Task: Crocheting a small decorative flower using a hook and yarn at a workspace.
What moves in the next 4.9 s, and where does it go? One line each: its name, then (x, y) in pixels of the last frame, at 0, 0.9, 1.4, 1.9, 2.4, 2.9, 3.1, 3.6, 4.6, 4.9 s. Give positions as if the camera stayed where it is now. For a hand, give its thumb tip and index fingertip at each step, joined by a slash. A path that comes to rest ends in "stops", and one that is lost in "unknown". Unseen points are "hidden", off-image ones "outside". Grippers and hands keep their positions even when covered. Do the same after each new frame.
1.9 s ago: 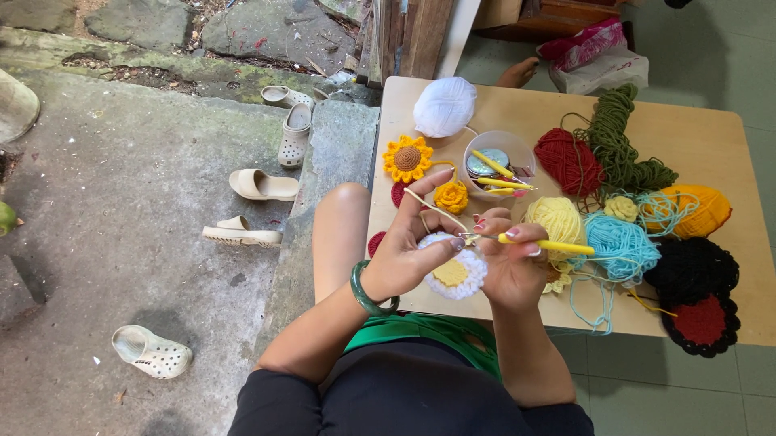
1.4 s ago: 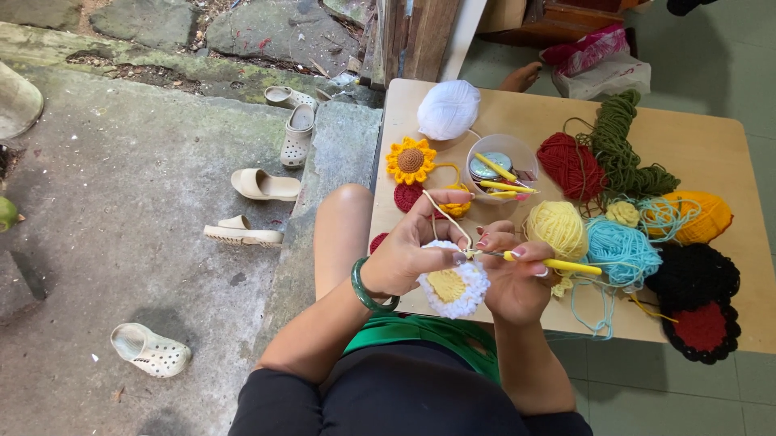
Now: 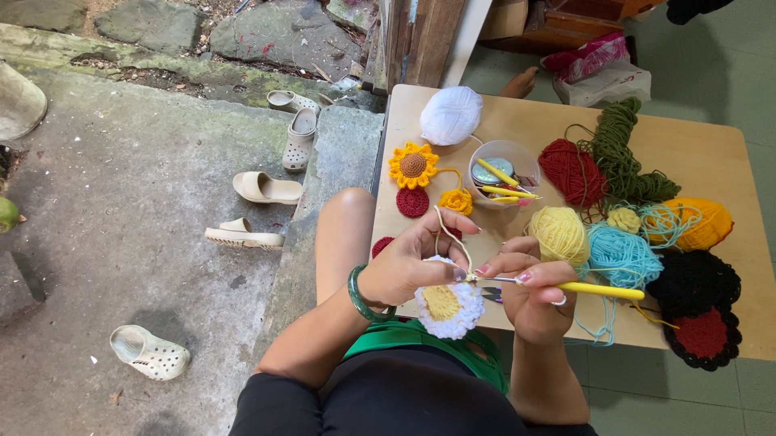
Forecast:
yellow-handled crochet hook: (570, 287) (569, 259) (558, 254) (557, 250) (563, 287) (527, 325) (536, 313) (529, 304) (540, 239) (540, 263)
white and yellow crocheted flower: (447, 300) (446, 302) (445, 301) (453, 292) (465, 290) (472, 292) (472, 290) (475, 287) (501, 292) (472, 271)
left hand: (464, 280)/(477, 228) (465, 277)/(481, 233) (460, 277)/(478, 223) (466, 278)/(472, 215) (476, 277)/(472, 213) (483, 282)/(478, 217) (479, 270)/(468, 206) (450, 238)/(429, 201) (429, 254)/(424, 232) (480, 318)/(447, 259)
right hand: (559, 303)/(527, 288) (547, 277)/(515, 270) (552, 266)/(518, 260) (560, 260)/(530, 258) (557, 297)/(531, 286) (502, 331)/(510, 304) (516, 311)/(522, 288) (514, 302)/(525, 281) (548, 249)/(530, 226) (530, 269)/(514, 244)

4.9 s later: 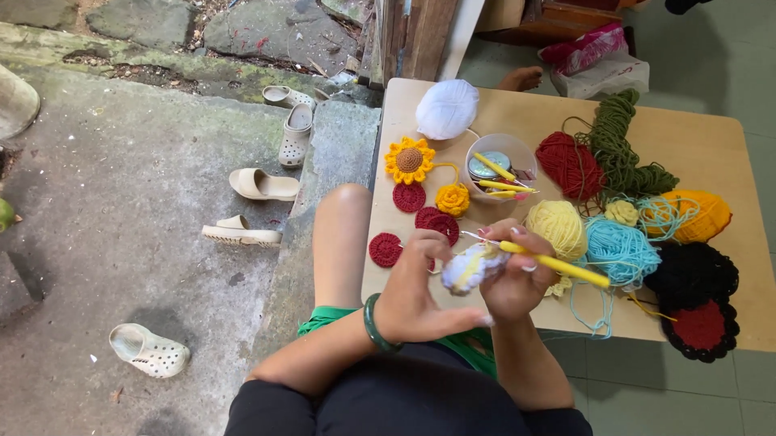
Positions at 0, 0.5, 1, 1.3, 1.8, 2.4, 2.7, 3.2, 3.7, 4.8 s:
yellow-handled crochet hook: (541, 259) (526, 280) (527, 286) (528, 289) (504, 208) (513, 217) (509, 219) (523, 219) (542, 257) (508, 298)
white and yellow crocheted flower: (473, 268) (459, 273) (453, 292) (456, 292) (458, 245) (464, 267) (467, 277) (470, 271) (470, 271) (435, 284)
left hand: (481, 316)/(447, 256) (464, 267)/(451, 235) (454, 281)/(462, 255) (455, 286)/(467, 257) (470, 251)/(454, 206) (451, 242)/(460, 210) (449, 247)/(439, 221) (438, 256)/(449, 253) (476, 260)/(475, 220) (447, 267)/(472, 231)
right hand: (531, 265)/(515, 240) (502, 274)/(491, 253) (503, 282)/(492, 262) (507, 288)/(494, 266) (506, 209)/(487, 199) (521, 224)/(499, 214) (514, 225)/(492, 217) (526, 224)/(503, 214) (533, 260)/(514, 242) (481, 299)/(474, 285)

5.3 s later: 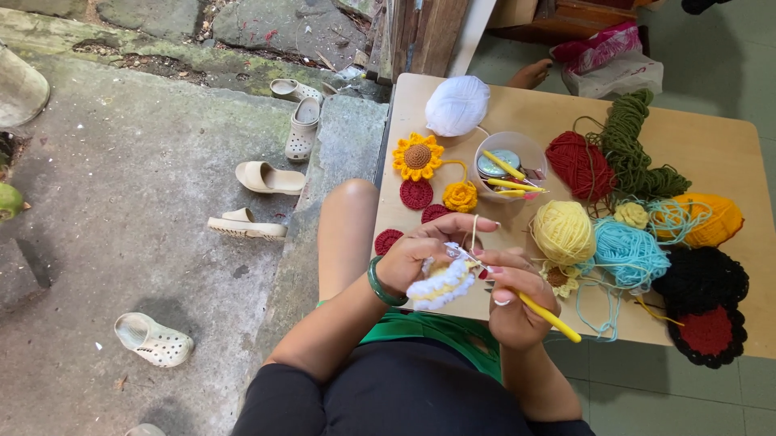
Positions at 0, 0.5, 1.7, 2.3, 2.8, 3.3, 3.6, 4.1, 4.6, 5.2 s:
yellow-handled crochet hook: (525, 300) (536, 295) (533, 291) (530, 298) (551, 289) (554, 289) (555, 290) (553, 282) (552, 303) (557, 307)
white and yellow crocheted flower: (443, 280) (467, 255) (452, 283) (452, 291) stops
left hand: (450, 259)/(490, 224) (472, 286)/(475, 197) (473, 269)/(479, 199) (474, 276)/(490, 227) (475, 280)/(494, 240) (474, 280)/(492, 241) (475, 283)/(493, 243) (476, 283)/(487, 237) (471, 280)/(475, 243) (468, 280)/(473, 245)
right hand: (504, 298)/(489, 276) (524, 281)/(513, 263) (509, 284)/(488, 270) (504, 310)/(490, 284) (550, 297)/(522, 284) (560, 300)/(527, 284) (560, 299)/(527, 285) (565, 295)/(532, 283) (553, 329)/(521, 304) (560, 334)/(526, 306)

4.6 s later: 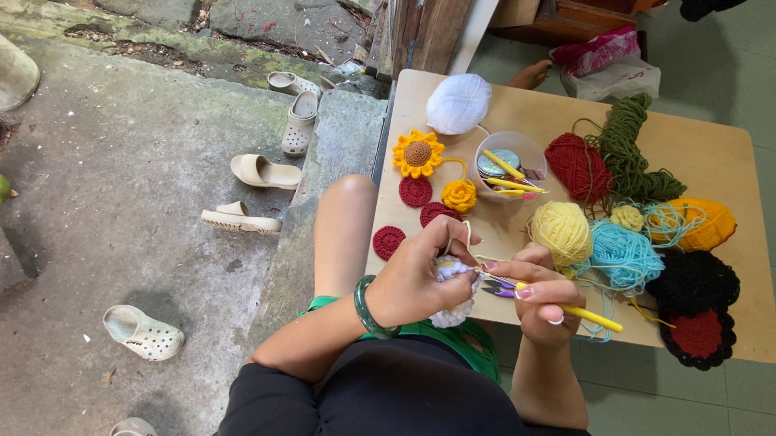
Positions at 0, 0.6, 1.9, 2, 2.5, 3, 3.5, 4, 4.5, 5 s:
yellow-handled crochet hook: (553, 303) (558, 307) (510, 333) (515, 331) (538, 328) (529, 335) (531, 334) (525, 335) (505, 334) (492, 324)
white and yellow crocheted flower: (452, 292) (451, 293) (455, 279) (457, 281) (460, 283) (456, 278) (460, 283) (459, 283) (456, 277) (450, 268)
left hand: (472, 279)/(477, 241) (470, 279)/(475, 243) (475, 269)/(466, 235) (477, 268)/(469, 222) (477, 275)/(471, 219) (476, 275)/(471, 224) (476, 276)/(473, 223) (476, 273)/(473, 224) (475, 266)/(468, 224) (468, 256)/(465, 221)
right hand: (553, 328)/(521, 304) (561, 334)/(527, 305) (485, 331)/(491, 310) (491, 331)/(497, 309) (532, 344)/(519, 315) (510, 343)/(507, 316) (519, 343)/(514, 320) (509, 342)/(507, 317) (480, 335)/(485, 311) (468, 327)/(474, 302)

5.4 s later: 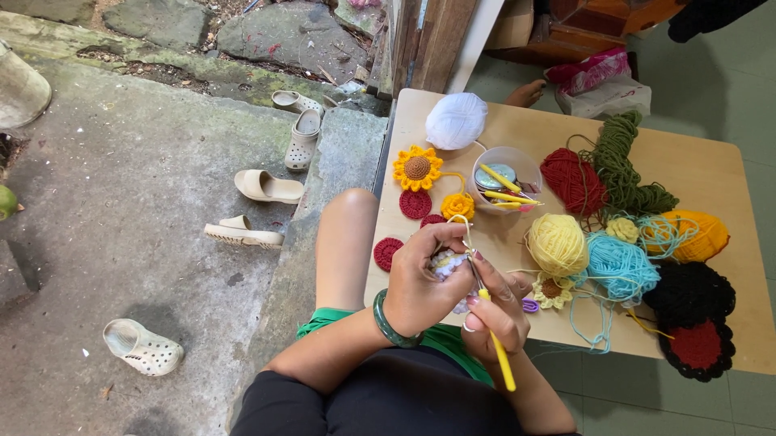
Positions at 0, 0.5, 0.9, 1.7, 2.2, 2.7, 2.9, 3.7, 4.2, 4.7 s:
yellow-handled crochet hook: (491, 327) (543, 282) (547, 302) (581, 298) (541, 265) (557, 264) (563, 260) (541, 226) (588, 267) (497, 312)
white and yellow crocheted flower: (450, 274) (456, 283) (453, 281) (457, 267) (461, 274) (462, 266) (458, 259) (457, 265) (446, 238) (438, 236)
left hand: (465, 263)/(463, 231) (471, 269)/(470, 222) (468, 266)/(466, 216) (473, 273)/(474, 223) (473, 288)/(483, 244) (456, 276)/(471, 248) (446, 269)/(461, 248) (446, 271)/(458, 255) (436, 251)/(448, 243) (435, 248)/(437, 239)
right hand: (470, 325)/(474, 308) (553, 289)/(523, 277) (545, 308)/(517, 282) (574, 285)/(542, 280) (505, 251)/(496, 257) (517, 237)/(512, 241) (522, 231)/(519, 233) (508, 201)/(509, 201) (602, 262)/(546, 242) (469, 300)/(479, 288)

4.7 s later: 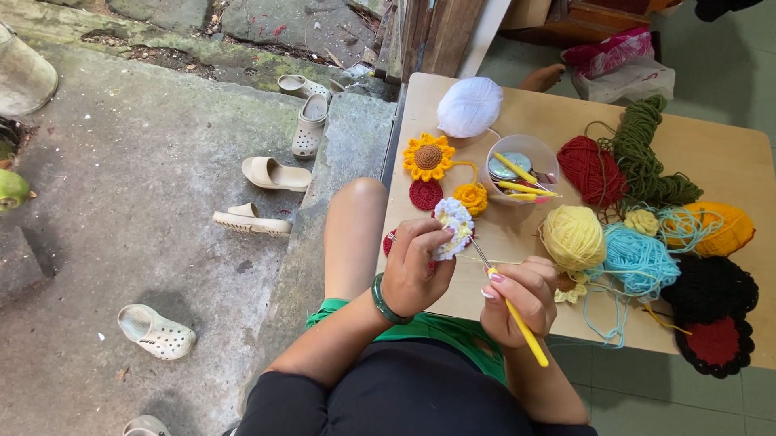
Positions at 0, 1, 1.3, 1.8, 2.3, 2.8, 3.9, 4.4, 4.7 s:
yellow-handled crochet hook: (512, 308) (487, 301) (501, 285) (536, 246) (566, 250) (540, 271) (518, 288) (516, 297) (526, 284)
white and yellow crocheted flower: (451, 229) (459, 237) (469, 257) (494, 252) (522, 249) (491, 262) (469, 269) (468, 283) (470, 283)
left hand: (447, 241)/(450, 232) (455, 247)/(453, 238) (471, 262)/(466, 247) (475, 291)/(476, 291) (419, 296)/(421, 311) (427, 261)/(422, 255) (479, 286)/(462, 220) (469, 289)/(458, 220) (470, 286)/(465, 221)
right hand: (482, 295)/(493, 283) (470, 287)/(484, 280) (478, 271)/(483, 263) (530, 248)/(527, 240) (560, 251)/(557, 246) (523, 274)/(512, 266) (501, 284)/(494, 276) (497, 302)/(501, 293) (516, 291)/(513, 282)

